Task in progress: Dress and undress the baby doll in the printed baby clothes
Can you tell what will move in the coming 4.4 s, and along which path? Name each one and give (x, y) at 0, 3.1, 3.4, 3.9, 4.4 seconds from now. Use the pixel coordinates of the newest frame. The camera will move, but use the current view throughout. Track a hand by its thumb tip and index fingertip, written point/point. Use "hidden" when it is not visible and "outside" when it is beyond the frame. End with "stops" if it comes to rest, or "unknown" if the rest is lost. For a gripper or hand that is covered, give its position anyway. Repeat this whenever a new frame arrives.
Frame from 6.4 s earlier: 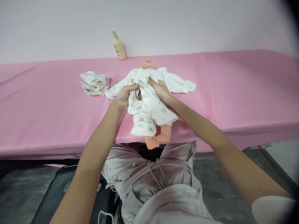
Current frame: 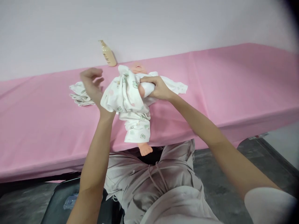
white printed baby pants: hidden (144, 107) (147, 116) (144, 116) (144, 112)
right hand: (143, 94)/(135, 86) (152, 94)/(148, 89) (153, 84)/(146, 79) (149, 94)/(144, 89) (146, 83)/(148, 89)

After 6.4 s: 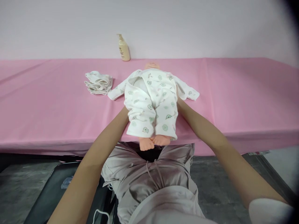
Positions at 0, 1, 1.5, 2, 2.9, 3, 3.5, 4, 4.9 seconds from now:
white printed baby pants: hidden hidden (156, 105) (156, 103) (157, 117) stops
white printed baby shirt: (180, 86) (180, 86) (180, 86) (180, 86) (164, 76) (162, 71) (156, 77) (159, 78) (155, 75)

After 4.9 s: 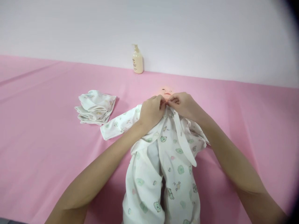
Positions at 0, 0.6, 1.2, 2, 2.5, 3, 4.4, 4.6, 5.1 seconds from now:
white printed baby shirt: (178, 128) (176, 124) (175, 126) (173, 126) (172, 127) (168, 121) stops
left hand: (164, 103)/(165, 104) (163, 107)/(164, 106) (162, 105)/(166, 98) (163, 105)/(167, 99) (160, 107)/(160, 109) (161, 120)/(162, 123) (163, 111)/(166, 116) (163, 111)/(166, 115) (163, 113)/(169, 107)
right hand: (169, 103)/(167, 108) (166, 105)/(166, 109) (169, 107)/(167, 109) (167, 108)/(166, 107) (166, 105)/(166, 109) (174, 119)/(171, 119) (167, 117)/(167, 117) (165, 118)/(165, 117) (170, 119)/(165, 116)

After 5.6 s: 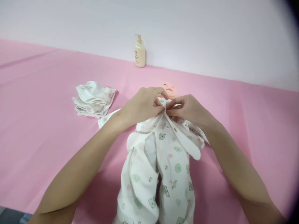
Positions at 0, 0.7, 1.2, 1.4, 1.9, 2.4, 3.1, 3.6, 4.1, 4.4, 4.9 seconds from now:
white printed baby shirt: (167, 118) (166, 121) (165, 120) (165, 120) (167, 120) (165, 114) (168, 108) (166, 119) (166, 127) stops
left hand: (162, 109)/(170, 101) (161, 109)/(172, 101) (162, 108)/(169, 107) (162, 108)/(168, 108) (161, 122)/(152, 128) (153, 134)/(158, 139) (155, 129)/(159, 134) (158, 126)/(157, 123) (159, 125)/(162, 117) (158, 124)/(162, 114) (159, 123)/(158, 112)
right hand: (166, 113)/(165, 113) (166, 114)/(168, 119) (167, 116)/(169, 117) (167, 114)/(170, 115) (167, 114)/(175, 120) (177, 130)/(184, 135) (174, 130)/(176, 135) (163, 129)/(159, 130) (164, 127)/(158, 127) (162, 127)/(158, 125) (161, 129)/(161, 130)

